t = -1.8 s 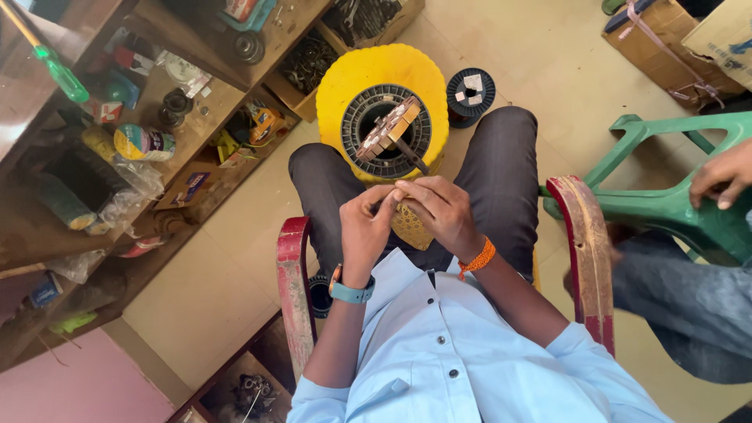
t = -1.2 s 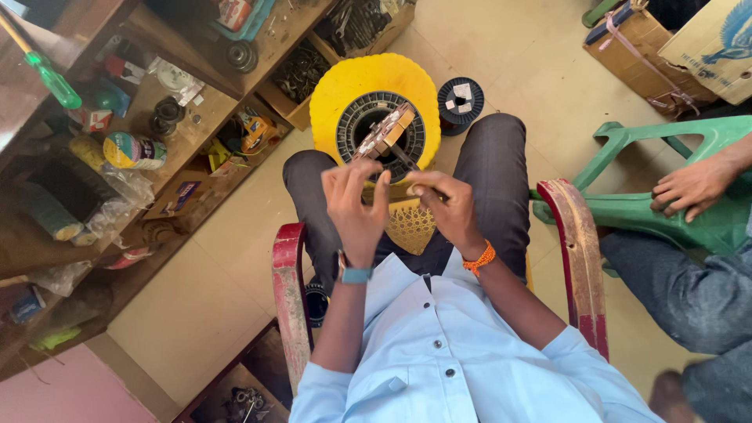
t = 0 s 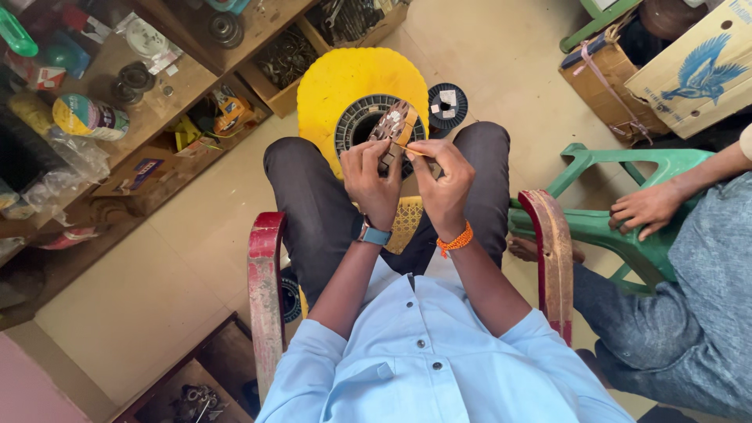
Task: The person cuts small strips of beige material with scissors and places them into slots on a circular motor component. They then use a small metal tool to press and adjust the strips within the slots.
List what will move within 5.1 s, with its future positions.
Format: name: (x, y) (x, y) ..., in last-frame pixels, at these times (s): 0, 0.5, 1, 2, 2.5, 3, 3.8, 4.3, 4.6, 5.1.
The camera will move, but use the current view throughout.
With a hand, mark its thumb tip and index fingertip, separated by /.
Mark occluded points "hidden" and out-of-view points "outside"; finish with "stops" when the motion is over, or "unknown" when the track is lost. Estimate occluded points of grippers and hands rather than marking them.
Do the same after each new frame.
circular motor stator with shaft: (394, 134) (392, 137) (390, 135) (377, 140) (372, 139) (370, 142) (373, 156) stops
small beige strip: (412, 149) (407, 150) (405, 150) (388, 134) (374, 136) (371, 142) (378, 156) stops
left hand: (396, 153)/(386, 143) (397, 164)/(391, 130) (400, 154)/(390, 138) (384, 146)/(377, 130) (391, 143)/(381, 127) (395, 140)/(384, 122) (379, 167)/(371, 149) stops
right hand: (411, 152)/(414, 145) (407, 151)/(410, 144) (408, 152)/(408, 143) (400, 149)/(399, 129) (380, 139)/(380, 131) (386, 142)/(377, 140) (385, 159)/(382, 155) (388, 165)/(385, 160) stops

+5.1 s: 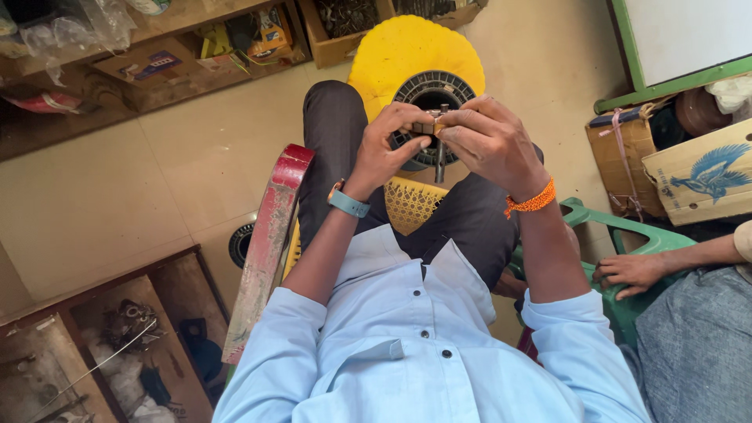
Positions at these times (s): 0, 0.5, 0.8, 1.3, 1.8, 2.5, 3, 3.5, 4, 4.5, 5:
circular motor stator with shaft: (435, 125) (439, 125) (447, 124) (444, 124) (448, 128) (443, 126) (442, 124) (454, 122) (456, 119) (461, 120) (445, 107)
left hand: (429, 141)/(430, 117) (431, 139)/(429, 119) (426, 140)/(425, 121) (431, 150)/(430, 114) (439, 141)/(441, 127) (433, 138)/(438, 128) (427, 133)/(433, 119) (430, 135)/(436, 120) (454, 144)/(463, 118) (452, 135)/(460, 127) (421, 113)/(427, 101)
right hand: (443, 138)/(443, 132) (442, 147)/(445, 123) (477, 133)/(480, 120) (456, 140)/(460, 123) (453, 138)/(460, 124) (449, 145)/(457, 122) (450, 139)/(454, 119) (504, 117)/(513, 105) (520, 128)/(522, 121) (485, 136)/(497, 113) (472, 127)/(475, 103)

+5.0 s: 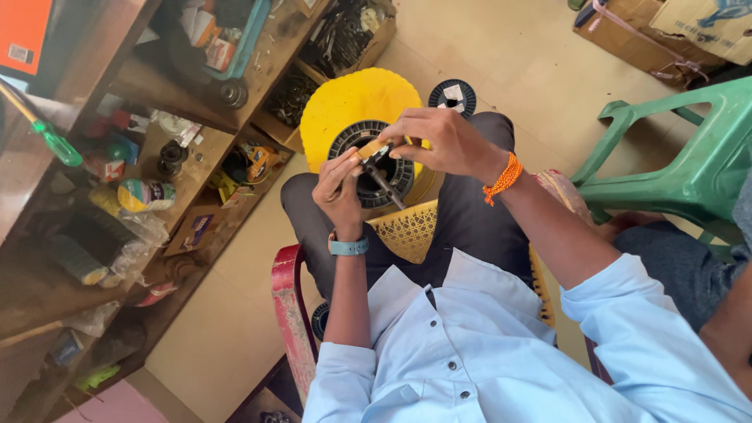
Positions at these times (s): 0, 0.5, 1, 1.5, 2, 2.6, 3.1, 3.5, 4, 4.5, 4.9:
circular motor stator with shaft: (369, 153) (366, 148) (368, 151) (368, 147) (369, 149) (368, 152) (369, 155) (376, 155) (379, 158) (379, 165) (376, 164)
left hand: (361, 165)/(357, 155) (361, 161)/(361, 148) (361, 163)/(365, 147) (363, 160)/(364, 144) (363, 161)/(365, 145) (363, 162)/(365, 145) (360, 170)/(361, 155) (370, 175)/(375, 160) (379, 179)/(374, 160) (385, 177)/(376, 162) (387, 176)/(370, 155)
right hand: (396, 157)/(384, 139) (384, 143)/(372, 131) (387, 147)/(378, 137) (390, 139)/(382, 126) (389, 137)/(387, 130) (391, 138)/(390, 129) (394, 142)/(394, 134) (394, 148)/(397, 141) (396, 159)/(390, 145) (396, 164)/(392, 150) (398, 172)/(392, 137)

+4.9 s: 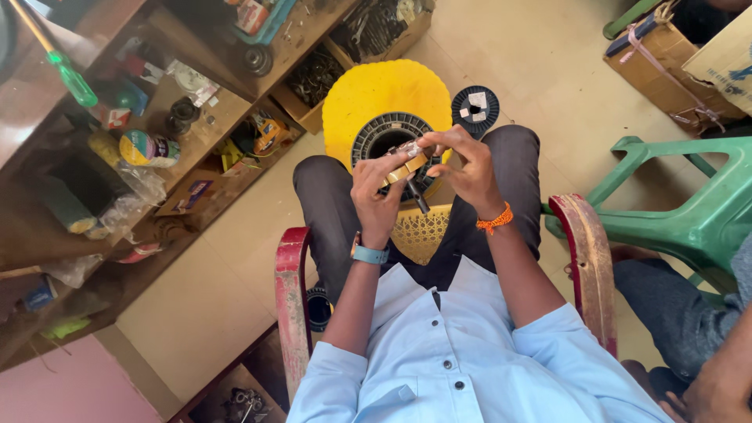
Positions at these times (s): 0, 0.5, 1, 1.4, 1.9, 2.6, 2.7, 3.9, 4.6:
circular motor stator with shaft: (404, 162) (402, 162) (400, 162) (401, 161) (397, 142) (392, 155) stops
left hand: (411, 175)/(400, 151) (395, 182)/(390, 165) (383, 187)/(377, 171) (384, 184)/(377, 167) (376, 151)/(370, 128) (374, 163)/(371, 150) (372, 157)/(369, 146) (378, 164)/(370, 156) (375, 163)/(367, 151)
right hand: (427, 173)/(425, 137) (422, 162)/(424, 147) (423, 161)/(424, 145) (422, 159)/(425, 143) (418, 128)/(423, 117) (389, 155)/(386, 143) (388, 149)/(384, 138) (390, 156)/(388, 149) (400, 155)/(390, 136)

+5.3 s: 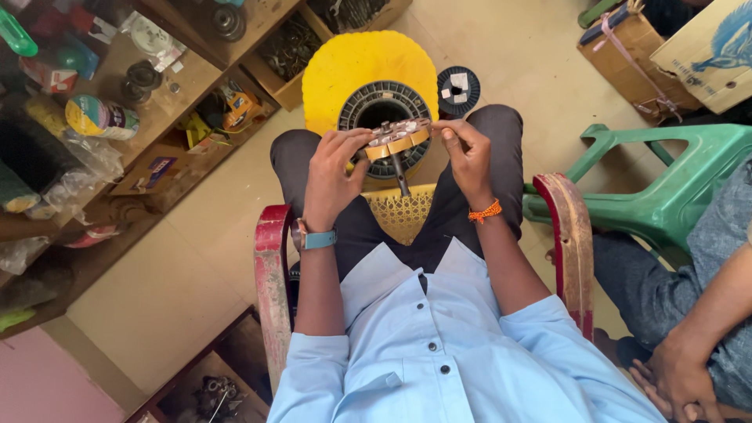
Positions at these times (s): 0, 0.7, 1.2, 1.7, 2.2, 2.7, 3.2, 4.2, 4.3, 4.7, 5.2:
circular motor stator with shaft: (396, 139) (379, 114) (391, 148) (393, 156) (360, 146) (371, 118) (378, 100) (382, 103) (390, 114) stops
left hand: (366, 164)/(370, 137) (360, 133)/(350, 121) (353, 165)/(365, 140) (362, 169)/(368, 152) (332, 159)/(332, 147) (350, 142)/(344, 121) (354, 114)/(354, 123) (363, 129)/(358, 108) (361, 139)/(366, 113) (356, 150)/(355, 105) (357, 141)/(342, 105)
right hand: (443, 127)/(433, 123) (448, 142)/(439, 139) (446, 143)/(438, 140) (440, 141)/(442, 113) (435, 137)/(426, 129) (456, 124)/(446, 120) (450, 133)/(443, 132) (418, 182)/(404, 174) (424, 187)/(415, 175) (425, 180)/(416, 170) (423, 175)/(419, 167)

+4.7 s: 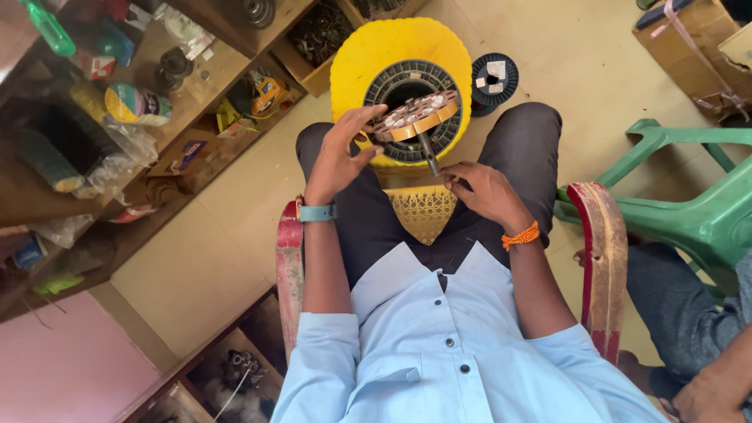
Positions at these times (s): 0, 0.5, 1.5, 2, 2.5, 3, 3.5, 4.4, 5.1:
left hand: (381, 153)/(382, 107) (383, 142)/(369, 105) (361, 110)/(362, 104) (370, 135)/(365, 116) (370, 105)/(372, 103) (367, 109)/(366, 105) (371, 144)/(367, 143) (394, 186)/(404, 155) (380, 164)/(380, 131)
right hand: (451, 184)/(442, 172) (450, 177)/(446, 168) (450, 180)/(445, 168) (494, 122)/(485, 115) (489, 148)/(480, 145) (478, 154)/(469, 152) (466, 178)/(458, 177) (410, 173)/(410, 146) (406, 167)/(401, 153)

